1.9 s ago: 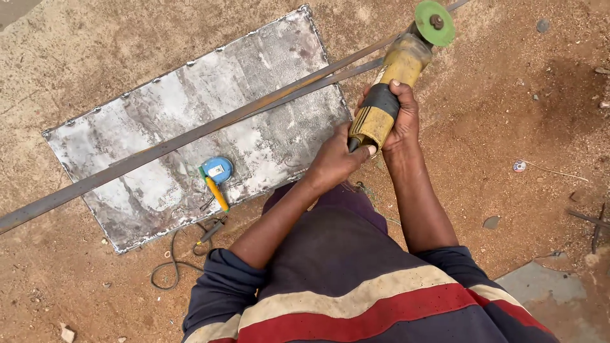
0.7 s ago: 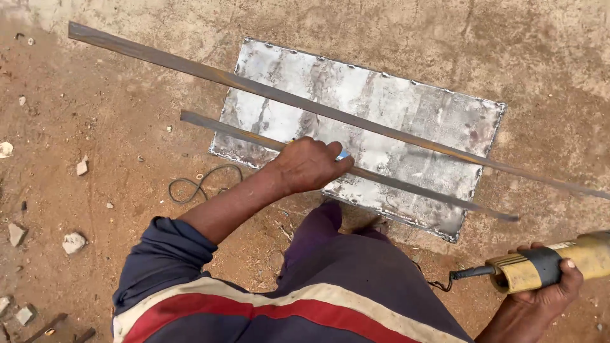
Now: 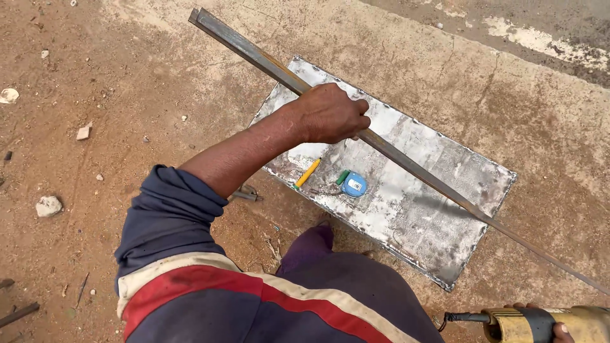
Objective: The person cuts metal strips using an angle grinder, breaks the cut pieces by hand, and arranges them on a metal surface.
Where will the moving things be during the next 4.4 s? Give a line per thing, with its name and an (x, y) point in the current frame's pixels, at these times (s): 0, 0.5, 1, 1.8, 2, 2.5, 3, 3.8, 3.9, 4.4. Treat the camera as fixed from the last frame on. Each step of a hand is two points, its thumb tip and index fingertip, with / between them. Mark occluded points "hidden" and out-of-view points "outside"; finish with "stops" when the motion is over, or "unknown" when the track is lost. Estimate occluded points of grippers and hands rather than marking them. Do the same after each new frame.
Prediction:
yellow angle grinder with green disc: (558, 326) (567, 332) (563, 329) (557, 333) (580, 335) (524, 308) (511, 285) (502, 280) (500, 281) (508, 292)
short flat steel strip: (351, 124) (350, 126) (348, 124) (352, 117) (380, 138) (392, 163) (377, 160) (369, 151) (369, 151) (379, 136)
long flat steel strip: (400, 160) (405, 165) (404, 164) (402, 165) (390, 181) (395, 192) (396, 208) (389, 209) (388, 211) (398, 205)
left hand: (356, 135)/(353, 123) (350, 136)/(346, 123) (347, 136)/(344, 124) (348, 126)/(345, 118) (337, 138)/(339, 128) (323, 142)/(326, 129) (313, 145)/(315, 135) (315, 144)/(319, 135) (315, 144)/(318, 135) (334, 138)/(336, 129)
right hand: (560, 319)/(527, 302) (569, 325)/(538, 308) (567, 328)/(538, 308) (552, 332)/(534, 313) (550, 337)/(548, 324) (499, 321)/(526, 313) (490, 305)/(531, 298) (484, 300)/(525, 294) (482, 301)/(525, 295) (480, 302)/(524, 306)

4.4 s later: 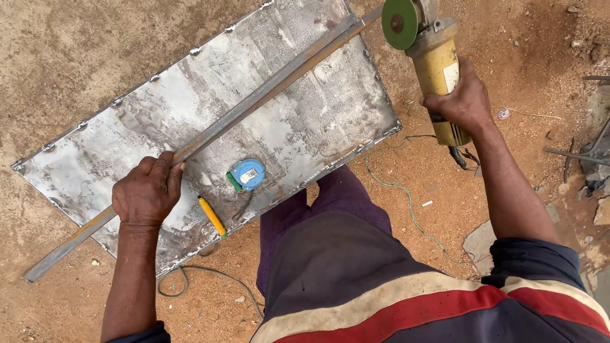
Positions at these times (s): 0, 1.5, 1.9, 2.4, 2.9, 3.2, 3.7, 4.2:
yellow angle grinder with green disc: (436, 67) (437, 63) (432, 60) (426, 57) (424, 67) (421, 62) (417, 60) (417, 66)
short flat steel strip: (195, 144) (215, 142) (211, 145) (212, 145) (210, 144) (208, 140) (202, 143) (203, 149)
long flat steel strip: (300, 71) (321, 73) (320, 72) (320, 75) (318, 73) (319, 70) (315, 72) (318, 76)
left hand: (181, 164)/(169, 154) (189, 167)/(172, 179) (194, 174)/(178, 163) (190, 175)/(176, 170) (186, 175)/(171, 176) (180, 178)/(172, 172) (181, 169)/(174, 168) (176, 176)/(166, 178)
right hand: (427, 103)/(456, 60) (436, 96)/(457, 50) (433, 94)/(452, 48) (431, 91)/(448, 45) (430, 99)/(447, 53) (424, 95)/(443, 50) stops

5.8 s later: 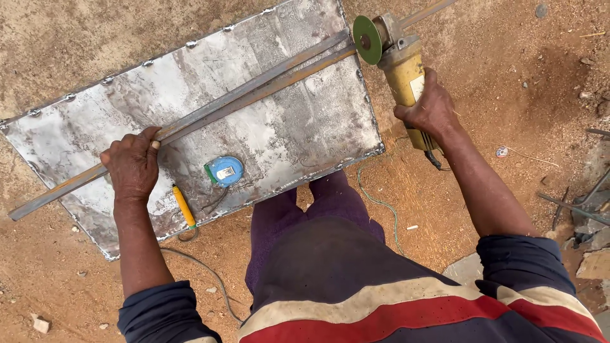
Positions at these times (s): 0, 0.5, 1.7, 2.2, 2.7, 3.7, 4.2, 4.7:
yellow angle grinder with green disc: (403, 76) (403, 81) (443, 111) (447, 108) (372, 113) (362, 112) (361, 111) (356, 118)
short flat steel strip: (181, 124) (186, 122) (107, 150) (178, 134) (174, 124) stops
long flat steel strip: (295, 76) (296, 78) (298, 90) (306, 83) (304, 81) (305, 76) stops
left hand: (159, 142)/(158, 130) (159, 143)/(157, 132) (36, 213)/(14, 230) (209, 124)/(183, 120) (269, 116)/(245, 115) (274, 107)/(253, 101) stops
right hand: (401, 112)/(429, 68) (401, 117)/(428, 76) (424, 141)/(444, 116) (429, 142)/(453, 112) (376, 151)/(396, 102) (362, 147)/(386, 100) (358, 146)/(385, 100) (357, 154)/(383, 110)

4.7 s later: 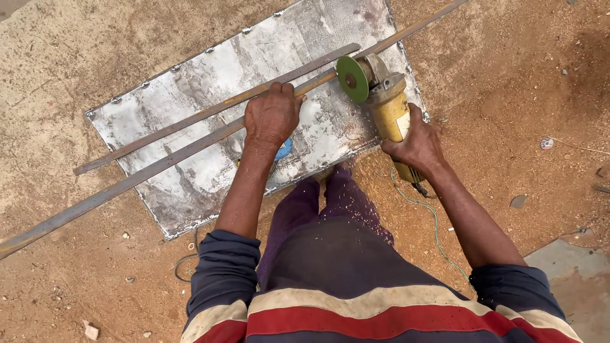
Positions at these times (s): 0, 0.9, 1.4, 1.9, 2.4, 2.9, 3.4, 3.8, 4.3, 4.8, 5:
yellow angle grinder with green disc: (388, 111) (388, 107) (422, 131) (447, 43) (416, 45) (440, 47) (502, 102) (564, 126) (591, 92) (523, 57) (526, 43)
long flat steel strip: (333, 73) (332, 76) (344, 68) (367, 112) (467, 20) (467, 20) (467, 20) (467, 20) (470, 1) (472, 12) (450, 34)
medium flat steel strip: hidden hidden hidden hidden (208, 210) (163, 169) (220, 125) (414, 22) (426, 31) (426, 43) (426, 45)
left hand: (305, 101)/(286, 96) (303, 102)/(286, 97) (254, 127)/(233, 128) (258, 159)/(248, 163) (229, 180)/(232, 197) (201, 138)/(193, 145) (235, 106)/(222, 106) (405, 24)/(403, 18) (427, 31)/(423, 32) (432, 39)/(430, 39) (434, 41)/(432, 42)
right hand: (389, 146)/(415, 103) (388, 142)/(414, 98) (409, 159)/(426, 127) (436, 67)/(443, 37) (414, 80)/(407, 53) (434, 77)/(421, 58) (487, 129)/(474, 110) (549, 145)/(526, 132) (581, 109)/(560, 105) (526, 78)/(511, 60) (529, 74)/(508, 51)

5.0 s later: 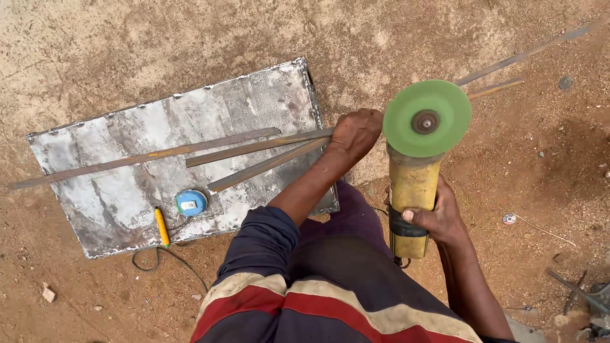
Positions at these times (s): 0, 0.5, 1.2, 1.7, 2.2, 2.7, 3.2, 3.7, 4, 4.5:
yellow angle grinder with green disc: (416, 173) (350, 192) (294, 180) (293, 169) (289, 173) (292, 171) (291, 166) (291, 154) (288, 160) (417, 205)
long flat steel strip: (381, 119) (261, 168) (229, 195) (225, 210) (230, 202) (234, 202) (237, 204) (238, 196) (230, 202) (281, 183)
medium flat steel strip: (357, 125) (155, 205) (193, 198) (182, 210) (189, 200) (191, 197) (194, 198) (196, 193) (183, 204) (173, 222)
left hand: (365, 124)/(364, 123) (196, 191)/(200, 184) (236, 192)/(221, 198) (215, 212)/(200, 208) (213, 205)/(208, 193) (214, 201)/(205, 198) (218, 202)/(203, 196) (221, 197)/(212, 196) (210, 209)/(206, 203) (205, 216)/(194, 205)
right hand: (404, 211)/(406, 171) (340, 235)/(348, 181) (287, 217)/(295, 166) (287, 203)/(294, 161) (283, 207)/(289, 163) (283, 205)/(296, 158) (284, 197)/(292, 156) (285, 189)/(298, 148) (283, 194)/(291, 156) (394, 237)/(414, 199)

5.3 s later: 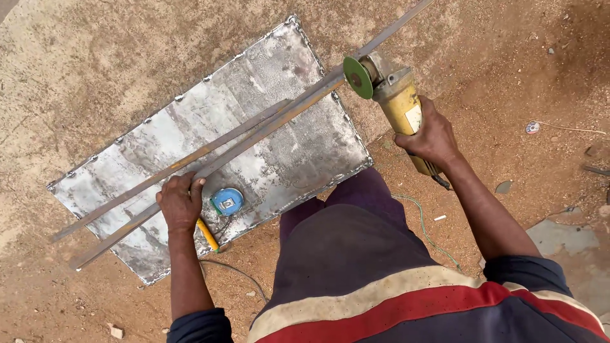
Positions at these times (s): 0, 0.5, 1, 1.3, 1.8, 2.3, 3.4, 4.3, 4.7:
long flat steel strip: (281, 114) (277, 118) (276, 124) (275, 126) stops

